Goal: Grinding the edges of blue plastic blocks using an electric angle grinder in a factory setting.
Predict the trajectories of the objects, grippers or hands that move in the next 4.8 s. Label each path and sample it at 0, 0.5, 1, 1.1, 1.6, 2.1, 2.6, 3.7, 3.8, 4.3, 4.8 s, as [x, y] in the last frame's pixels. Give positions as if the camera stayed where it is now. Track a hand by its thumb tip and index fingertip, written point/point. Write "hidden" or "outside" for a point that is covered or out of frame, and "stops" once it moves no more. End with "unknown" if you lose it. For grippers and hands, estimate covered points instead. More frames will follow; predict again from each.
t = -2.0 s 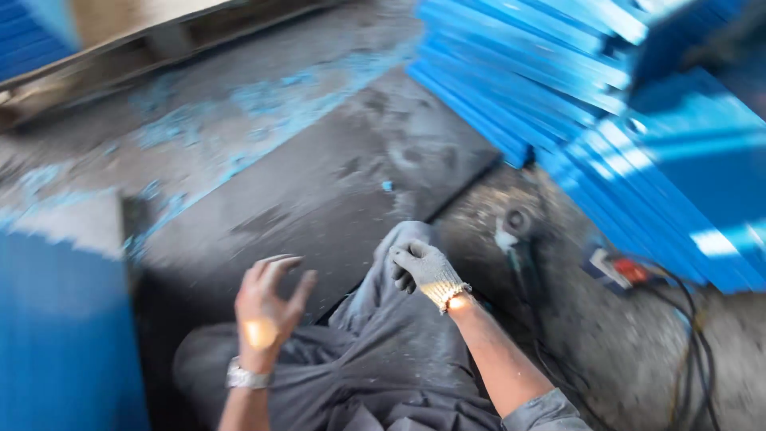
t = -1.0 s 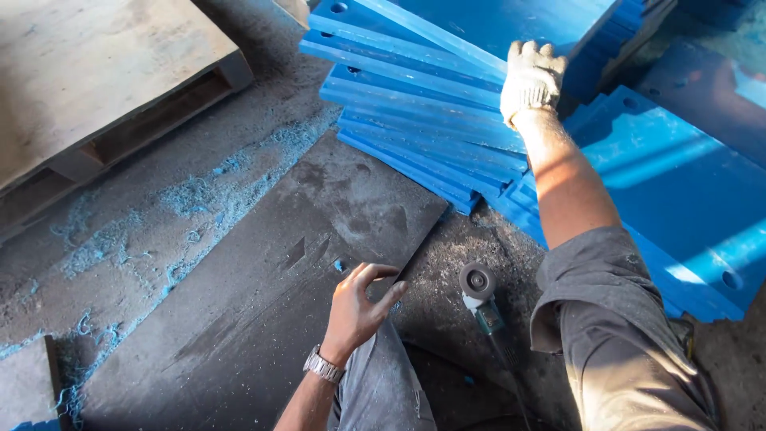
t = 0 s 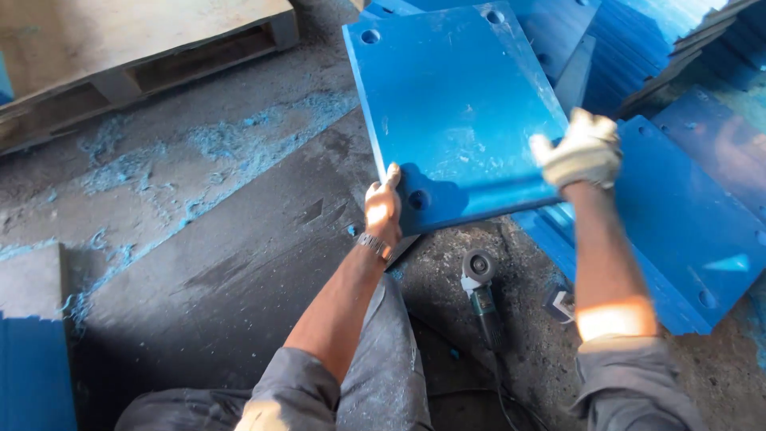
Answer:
blue plastic plate with corner holes: [455, 114] [327, 238] [291, 298] [295, 301] [218, 292] [216, 288] [241, 293] [260, 278] [243, 284] [267, 257] [242, 258]
electric angle grinder: [481, 293] [481, 293] [481, 293] [481, 293] [481, 293] [481, 293] [481, 293] [481, 293] [481, 293] [504, 313] [499, 297]
left hand: [393, 168]/[394, 183] [255, 323]/[276, 329] [217, 376]/[231, 378] [218, 380]/[232, 376] [133, 353]/[137, 329] [122, 346]/[133, 319] [186, 353]/[137, 339] [272, 294]/[249, 271] [246, 301]/[215, 280] [252, 286]/[227, 270] [255, 265]/[220, 254]
right hand: [528, 150]/[555, 137] [415, 239]/[427, 238] [372, 268]/[385, 271] [385, 260]/[393, 267] [358, 218]/[350, 218] [343, 204]/[336, 215] [367, 199]/[355, 214] [345, 204]/[342, 214] [343, 197]/[339, 210] [484, 330]/[514, 321] [471, 313]/[495, 310]

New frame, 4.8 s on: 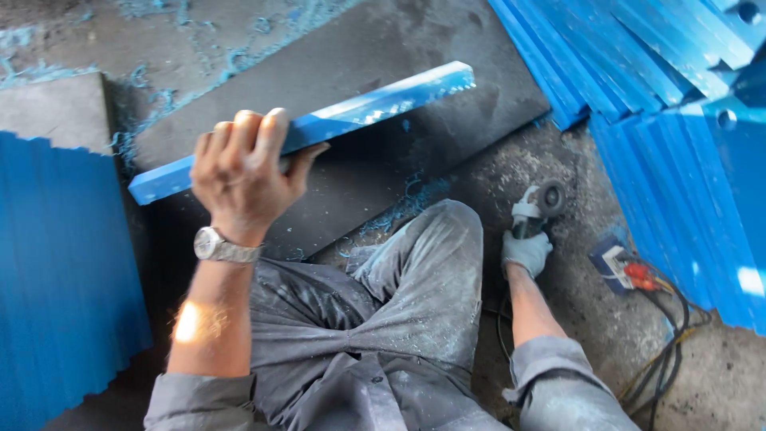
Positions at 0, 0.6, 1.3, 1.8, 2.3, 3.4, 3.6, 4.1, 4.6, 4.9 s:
blue plastic plate with corner holes: [309, 129] [317, 137] [315, 163] [327, 157] [331, 155] [313, 157] [308, 161] [288, 168] [280, 173] [294, 169]
electric angle grinder: [531, 218] [577, 194] [551, 206] [551, 178] [535, 178] [527, 177] [445, 195] [456, 188] [490, 175] [373, 193]
left hand: [319, 141]/[278, 117] [298, 159]/[297, 118] [253, 196]/[169, 186] [256, 203]/[199, 188] [264, 205]/[201, 188] [265, 205]/[197, 188] [262, 204]/[196, 187] [247, 204]/[191, 194] [252, 208]/[195, 195] [250, 203]/[200, 192]
right hand: [497, 227]/[521, 229] [567, 242]/[538, 202] [514, 240]/[527, 207] [510, 213]/[529, 188] [490, 220]/[509, 195] [457, 228]/[476, 202] [387, 262]/[413, 214] [361, 276]/[389, 229] [371, 261]/[401, 219] [274, 304]/[303, 249]

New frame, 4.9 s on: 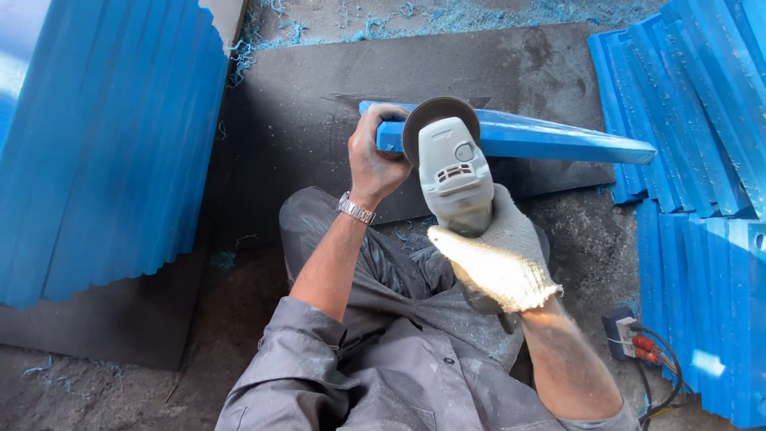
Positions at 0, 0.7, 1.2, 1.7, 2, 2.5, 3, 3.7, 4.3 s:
blue plastic plate with corner holes: [497, 132] [490, 130] [482, 145] [471, 157] [471, 160] [472, 167] [481, 168] [492, 165] [529, 130]
electric angle grinder: [460, 192] [468, 192] [411, 244] [435, 302] [423, 291] [552, 313] [608, 319] [527, 294] [648, 331]
left hand: [428, 145]/[404, 117] [428, 146]/[398, 116] [419, 164]/[402, 139] [422, 215]/[401, 188] [421, 224]/[400, 192] [419, 219]/[401, 196] [425, 221]/[401, 188] [427, 213]/[405, 177] [431, 129]/[446, 106]
right hand: [439, 233]/[472, 199] [439, 236]/[472, 198] [398, 289]/[421, 243] [425, 342]/[448, 304] [414, 334]/[439, 295] [540, 329]/[540, 305] [581, 338]/[581, 316] [507, 329]/[528, 295] [641, 336]/[643, 324]

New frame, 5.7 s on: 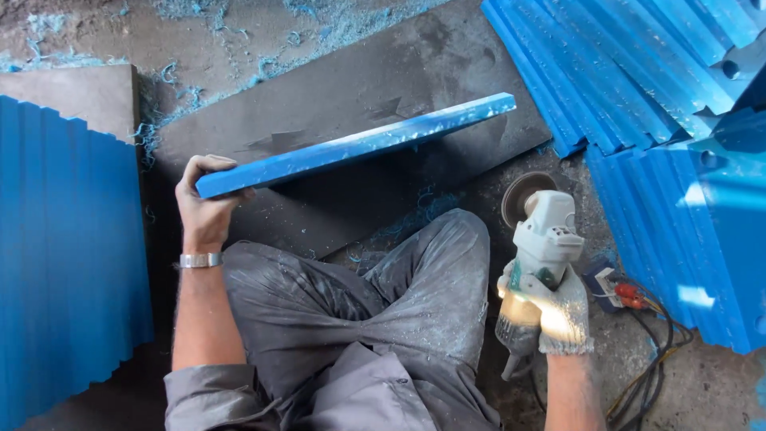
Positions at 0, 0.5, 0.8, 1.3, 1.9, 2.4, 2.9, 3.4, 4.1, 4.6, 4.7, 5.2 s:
blue plastic plate with corner holes: [357, 146] [356, 165] [354, 166] [362, 165] [352, 167] [347, 165] [351, 165] [352, 164] [336, 170] [334, 175] [329, 181] [315, 185]
electric angle grinder: [536, 266] [551, 186] [548, 173] [554, 171] [523, 186] [479, 188] [466, 193] [469, 197] [402, 225] [442, 220] [395, 232] [373, 242]
left hand: [250, 196]/[232, 172] [262, 206]/[240, 185] [263, 207]/[240, 186] [265, 211]/[240, 189] [259, 208]/[235, 185] [260, 206]/[233, 185] [264, 208]/[236, 188] [261, 213]/[239, 193] [260, 216]/[233, 196] [263, 219]/[232, 197] [262, 221]/[231, 202] [262, 227]/[229, 212]
right hand: [518, 284]/[525, 251] [528, 204]/[550, 179] [527, 192]/[559, 159] [529, 189]/[554, 164] [506, 207]/[526, 185] [468, 217]/[488, 188] [445, 217]/[465, 186] [441, 222]/[464, 195] [378, 255]/[404, 221] [416, 241]/[435, 213] [371, 261]/[393, 224] [344, 275]/[368, 238]

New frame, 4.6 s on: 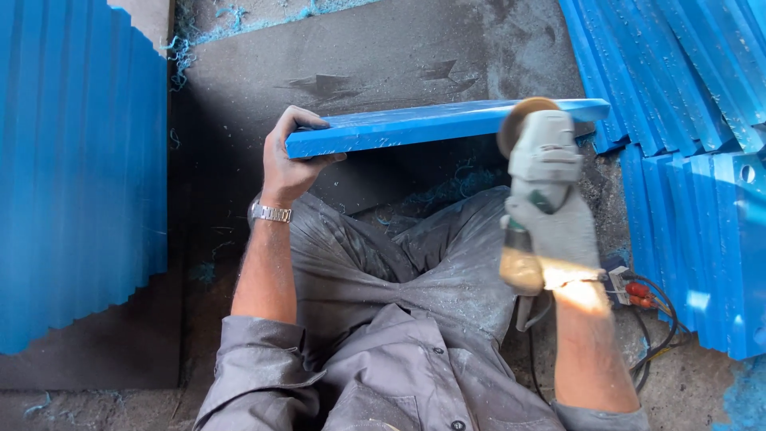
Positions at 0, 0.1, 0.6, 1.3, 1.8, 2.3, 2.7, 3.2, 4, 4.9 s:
blue plastic plate with corner holes: [431, 125] [426, 129] [414, 131] [418, 132] [413, 140] [422, 137] [437, 142] [425, 151] [431, 141] [446, 147]
electric angle grinder: [539, 189] [491, 193] [473, 198] [407, 209] [454, 247] [352, 265] [472, 256] [639, 246] [366, 263] [652, 270]
left hand: [345, 158]/[322, 128] [344, 160]/[322, 133] [343, 166]/[316, 144] [343, 165]/[318, 147] [339, 173]/[322, 157] [351, 190]/[331, 172] [340, 188]/[333, 174] [336, 191]/[326, 182] [355, 206]/[337, 187] [346, 179]/[342, 170]
right hand: [509, 205]/[528, 182] [462, 218]/[486, 185] [438, 226]/[460, 194] [381, 247]/[410, 206] [432, 281]/[452, 249] [344, 305]/[373, 248] [450, 282]/[462, 246] [635, 244]/[630, 232] [362, 304]/[382, 267] [648, 270]/[638, 261]

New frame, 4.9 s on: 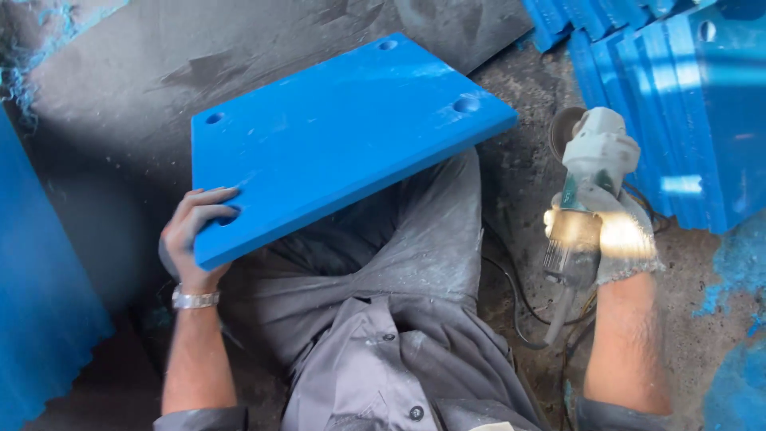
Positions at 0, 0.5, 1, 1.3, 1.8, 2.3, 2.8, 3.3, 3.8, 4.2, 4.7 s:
blue plastic plate with corner holes: [335, 141] [346, 32] [315, 63] [297, 26] outside [345, 63] [356, 75] [330, 81] [320, 88] [307, 87] [316, 98]
electric angle grinder: [586, 192] [554, 198] [544, 180] [557, 181] [549, 169] [567, 113] [568, 99] [415, 151] [430, 163] [355, 185] [307, 273]
left hand: [238, 219]/[229, 210] [240, 70]/[205, 34] outside outside [239, 15]/outside [266, 136]/[231, 102] [272, 152]/[242, 118] [273, 157]/[241, 126] [267, 161]/[236, 146] [269, 166]/[236, 151] [280, 180]/[254, 168]
right hand: [582, 195]/[573, 185] [546, 204]/[541, 188] [547, 191]/[531, 178] [557, 189]/[541, 174] [543, 185]/[535, 158] [545, 137]/[553, 106] [541, 126]/[560, 89] [415, 202]/[428, 140] [408, 213]/[421, 166] [342, 247]/[354, 187] [313, 325]/[332, 250]

